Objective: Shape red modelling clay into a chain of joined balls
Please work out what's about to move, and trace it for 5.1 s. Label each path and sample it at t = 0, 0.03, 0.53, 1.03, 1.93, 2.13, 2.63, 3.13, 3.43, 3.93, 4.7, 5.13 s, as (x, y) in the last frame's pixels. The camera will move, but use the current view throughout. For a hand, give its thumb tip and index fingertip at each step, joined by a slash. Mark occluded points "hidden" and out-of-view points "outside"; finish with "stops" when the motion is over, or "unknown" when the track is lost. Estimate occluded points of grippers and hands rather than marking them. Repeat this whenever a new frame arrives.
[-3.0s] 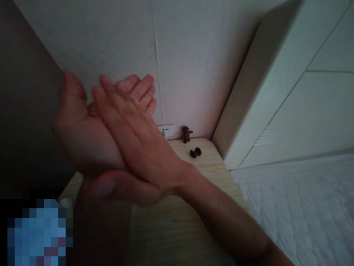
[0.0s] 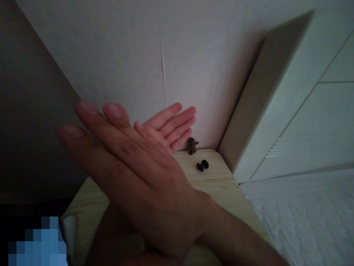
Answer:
small red clay ball: hidden hidden hidden hidden (184, 115) (204, 104) (194, 140) (189, 166) (190, 166) (193, 171) stops
right hand: (84, 234)/(78, 133) (83, 242)/(83, 130) (112, 184)/(124, 115) (207, 115)/(188, 90) (182, 120)/(183, 112) (202, 104)/(204, 98) (185, 142)/(190, 138) (186, 166)/(186, 166) (190, 170)/(189, 162) (192, 168)/(188, 169) (188, 171)/(188, 168) (189, 169)/(189, 171)

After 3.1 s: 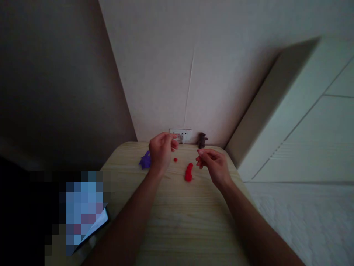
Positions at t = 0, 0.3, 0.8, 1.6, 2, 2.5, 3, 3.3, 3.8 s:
small red clay ball: (201, 151) (201, 153) (202, 159) (199, 161) (201, 160) (200, 159) (204, 159) (203, 157) (201, 158)
left hand: (173, 134)/(177, 138) (171, 144)/(175, 147) (175, 153)/(178, 156) stops
right hand: (199, 150)/(197, 153) (202, 155)/(200, 151) (203, 155)/(198, 158) (199, 157)/(197, 157) (199, 156)/(198, 160) (198, 158)/(197, 159) (203, 152)/(200, 160) (202, 155)/(199, 155) (199, 158)/(199, 157)

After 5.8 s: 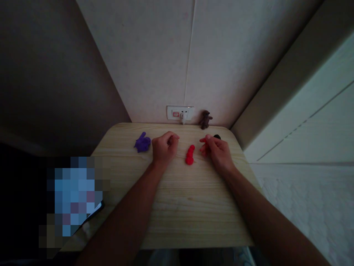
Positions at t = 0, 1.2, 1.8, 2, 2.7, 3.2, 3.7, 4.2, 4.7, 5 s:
right hand: (204, 136)/(201, 142) (198, 141)/(201, 141) (198, 143)/(201, 140) (204, 136)/(203, 138) (203, 136)/(200, 140) (208, 134)/(202, 139) (206, 135)/(201, 136) (203, 137)/(202, 138) (199, 140)/(198, 138) (201, 137)/(199, 142)

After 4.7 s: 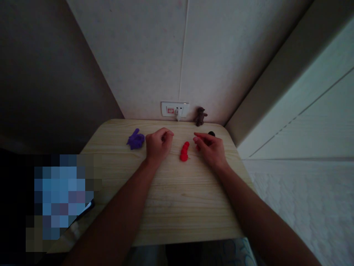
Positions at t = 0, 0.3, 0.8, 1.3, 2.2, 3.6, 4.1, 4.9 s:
right hand: (193, 137)/(193, 135) (195, 134)/(194, 139) (202, 131)/(198, 136) (197, 135)/(195, 136) (206, 132)/(203, 138) (193, 140)/(193, 139) (199, 132)/(199, 149) (196, 140)/(194, 140)

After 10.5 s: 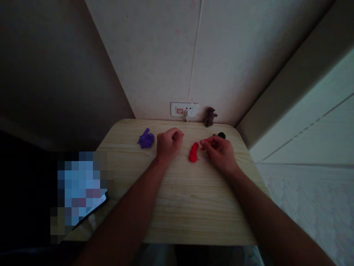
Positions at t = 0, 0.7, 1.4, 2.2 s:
right hand: (199, 140)/(202, 146) (199, 142)/(201, 142) (204, 136)/(205, 139) (206, 135)/(206, 138)

